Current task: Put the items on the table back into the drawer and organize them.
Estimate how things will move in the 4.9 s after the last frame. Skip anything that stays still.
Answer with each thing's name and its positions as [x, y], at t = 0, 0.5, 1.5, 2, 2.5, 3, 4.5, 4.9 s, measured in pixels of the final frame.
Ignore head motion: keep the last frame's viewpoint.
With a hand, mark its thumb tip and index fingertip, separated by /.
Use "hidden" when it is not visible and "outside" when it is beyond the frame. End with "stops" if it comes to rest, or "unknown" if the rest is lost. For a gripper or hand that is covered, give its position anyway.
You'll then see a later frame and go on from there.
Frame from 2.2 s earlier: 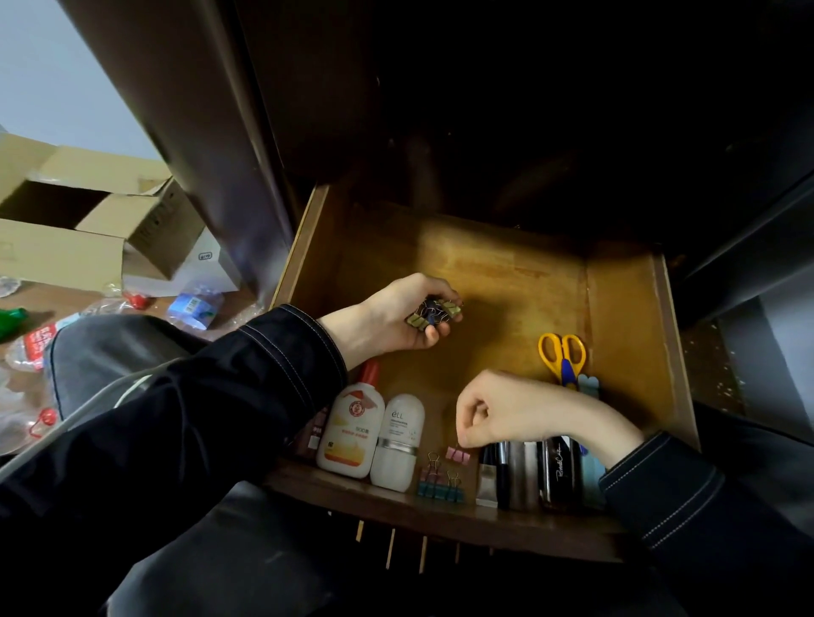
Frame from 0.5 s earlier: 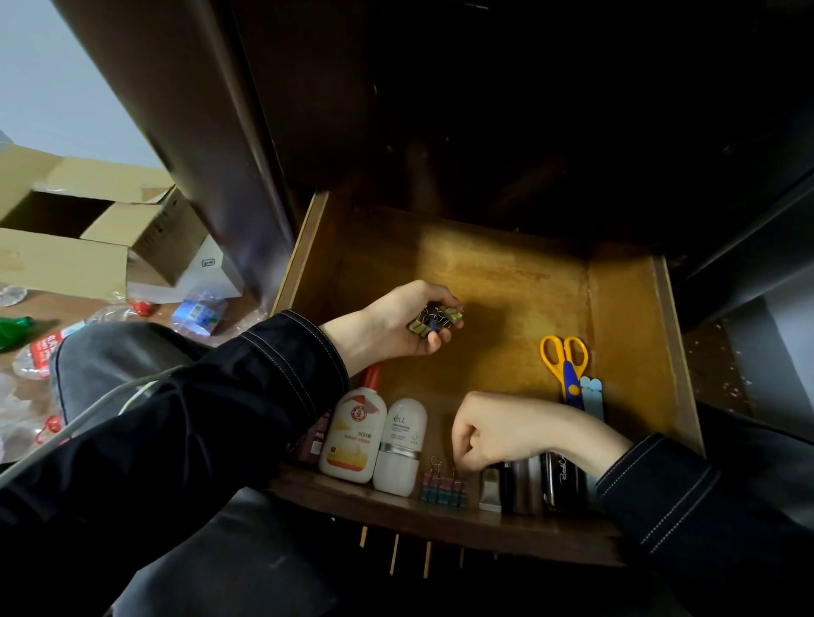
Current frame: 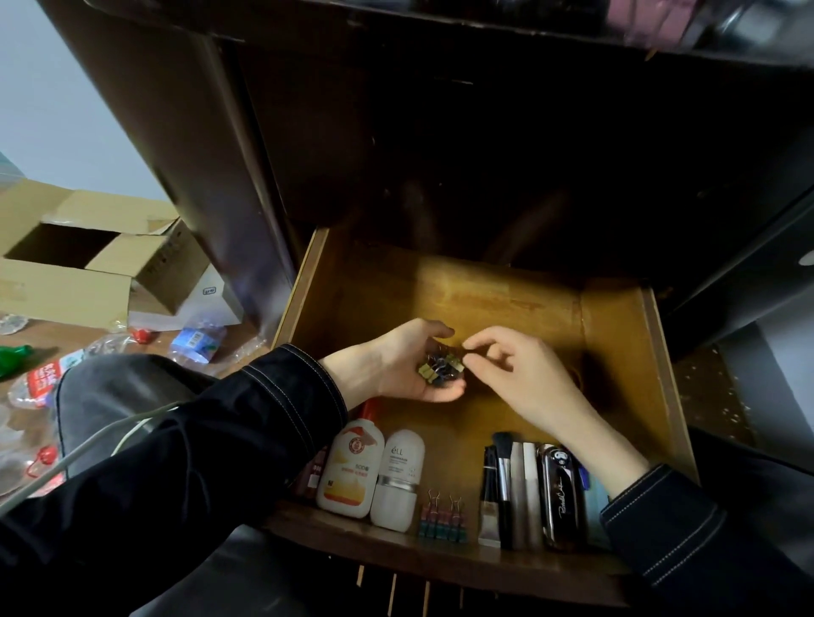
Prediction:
bunch of small binder clips: [440, 369] [438, 371] [426, 344] [427, 343] [427, 344] [431, 345] [440, 352] [436, 360]
small yellow binder clips: hidden [435, 373] [437, 491] [436, 500] stops
small yellow binder clips: hidden hidden hidden hidden hidden hidden [464, 363] [484, 335]
left hand: [458, 338]/[459, 356] [463, 343]/[467, 361] [436, 332]/[442, 338] [435, 333]/[442, 339] [436, 332]/[442, 338] [439, 330]/[451, 339] [454, 334]/[453, 332] [457, 349]/[469, 354]
right hand: [465, 355]/[461, 348] [449, 369]/[443, 370] [435, 474]/[437, 477] [432, 482]/[438, 484] [433, 483]/[437, 487] [441, 422]/[453, 440] [459, 371]/[457, 355] [486, 340]/[479, 324]

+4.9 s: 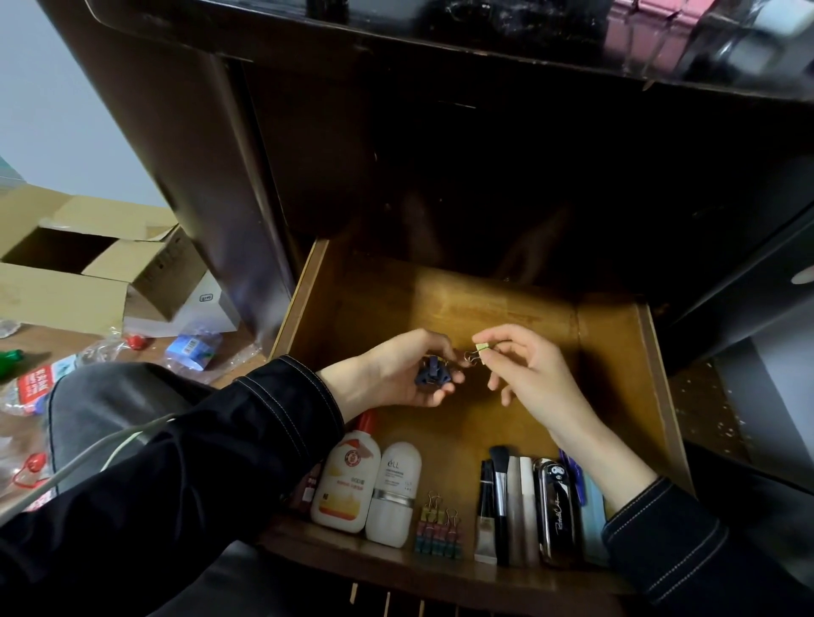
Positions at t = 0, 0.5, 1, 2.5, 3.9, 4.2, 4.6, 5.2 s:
bunch of small binder clips: [434, 373] [433, 378] [424, 366] [423, 366] [440, 380] [419, 360] stops
small yellow binder clips: [482, 349] [462, 380] [461, 505] [448, 519] stops
small blue binder clips: hidden hidden hidden hidden [461, 377] [459, 399] [436, 500] [433, 503]
left hand: [454, 362]/[467, 367] [464, 370]/[465, 375] [447, 353]/[452, 362] [445, 352]/[452, 362] [462, 355]/[467, 364] [433, 346]/[445, 350] stops
right hand: [484, 353]/[477, 337] [462, 372]/[469, 372] [457, 493]/[464, 497] [425, 494]/[430, 494] [469, 354]/[469, 371] [464, 387]/[462, 393] [437, 481]/[440, 489] [429, 484]/[434, 492]

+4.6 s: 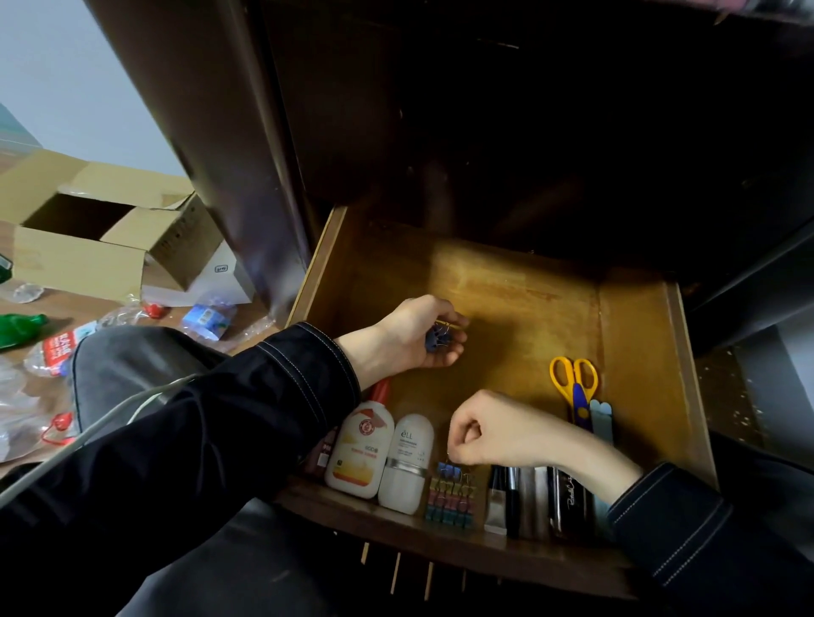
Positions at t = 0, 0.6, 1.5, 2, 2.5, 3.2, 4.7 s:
bunch of small binder clips: [439, 337] [439, 338] [440, 354] [434, 345] [434, 346] hidden hidden
small blue binder clips: hidden hidden [486, 349] [472, 468] [464, 477] stops
small blue binder clips: hidden hidden hidden hidden hidden [456, 360] [456, 462]
left hand: [453, 322]/[465, 328] [452, 321]/[465, 328] [461, 328]/[471, 342] [453, 324]/[465, 334] [454, 324]/[465, 335] [481, 318]/[493, 345] [444, 341]/[444, 355]
right hand: [450, 453]/[453, 460] [442, 456]/[447, 463] [490, 336]/[490, 344] [470, 455]/[476, 461] [464, 464]/[467, 471] [473, 348]/[481, 374] [455, 448]/[461, 454]

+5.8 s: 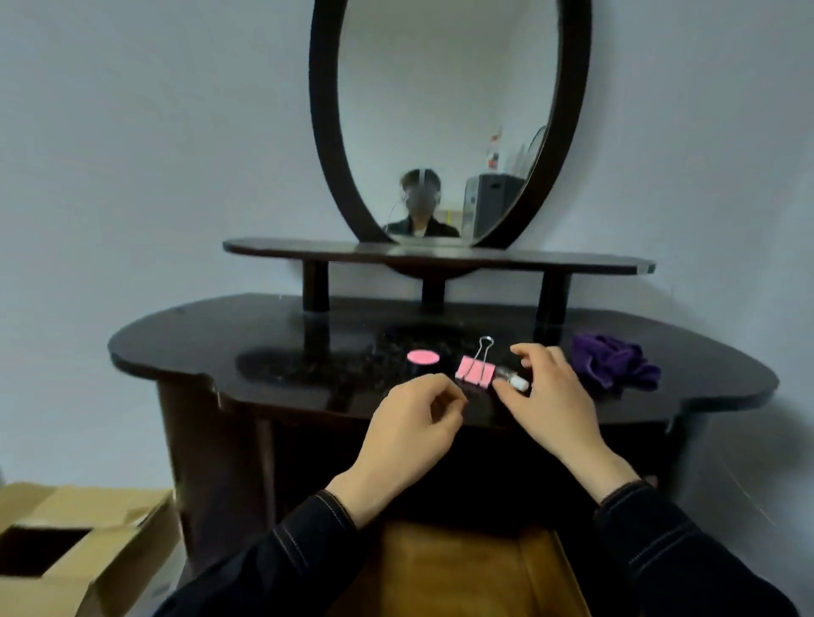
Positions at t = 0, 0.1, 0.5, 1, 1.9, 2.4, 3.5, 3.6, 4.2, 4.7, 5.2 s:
large pink binder clip: [476, 371] [476, 371] [476, 371] [477, 370] outside outside outside outside stops
round pink-lidded jar: [424, 359] [424, 356] [427, 349] [411, 344] [378, 582] [398, 570] [389, 579] [390, 580] [423, 587] outside outside
small clear bottle with white cap: [513, 379] [513, 379] [525, 356] [505, 340] [471, 587] outside outside outside hidden hidden outside
left hand: [454, 405]/[462, 403] [442, 379]/[448, 363] [443, 356]/[428, 332] [408, 326]/[426, 337] [394, 550]/[403, 558] [417, 574]/[408, 571] [409, 588]/[396, 587] [408, 589]/[396, 588] outside/[440, 561] outside/[441, 591] outside/[439, 604]
right hand: [498, 380]/[511, 351] [492, 377]/[514, 343] [524, 355]/[525, 339] [475, 333]/[484, 348] [441, 604]/[446, 614] outside outside outside [444, 587]/[449, 599] outside outside

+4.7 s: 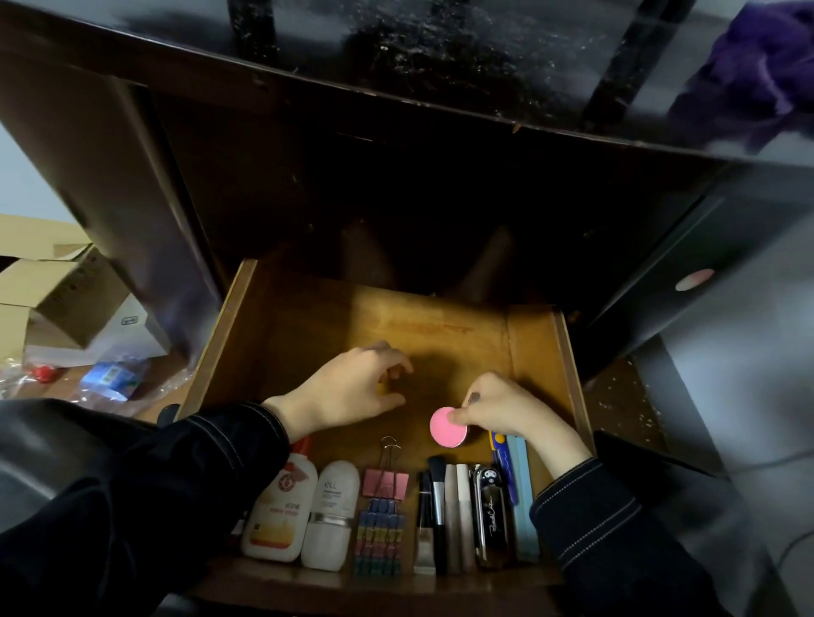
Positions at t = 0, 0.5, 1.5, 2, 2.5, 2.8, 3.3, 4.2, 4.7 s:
wooden drawer: [394, 435] [394, 435] [394, 435] [394, 435] [394, 435] [394, 435] [394, 435] [397, 418] [399, 373]
round pink-lidded jar: [448, 427] [457, 434] [479, 446] stops
small clear bottle with white cap: hidden [463, 412] [422, 392] [297, 393] [269, 432] [269, 439] [268, 444] [267, 460] [267, 460]
left hand: [407, 396]/[414, 362] [403, 393]/[410, 372] [344, 337]/[355, 322] [239, 350]/[262, 336] [239, 350]/[260, 344] [237, 349]/[259, 342] [312, 523]/[315, 503] [365, 573]/[370, 545] [372, 447]/[377, 424]
right hand: [447, 418]/[469, 423] [444, 446]/[451, 412] [420, 399]/[416, 376] [300, 394]/[302, 379] [277, 424]/[278, 412] [274, 425]/[274, 406] [417, 514]/[411, 515] [462, 564]/[456, 538] [456, 450]/[458, 425]

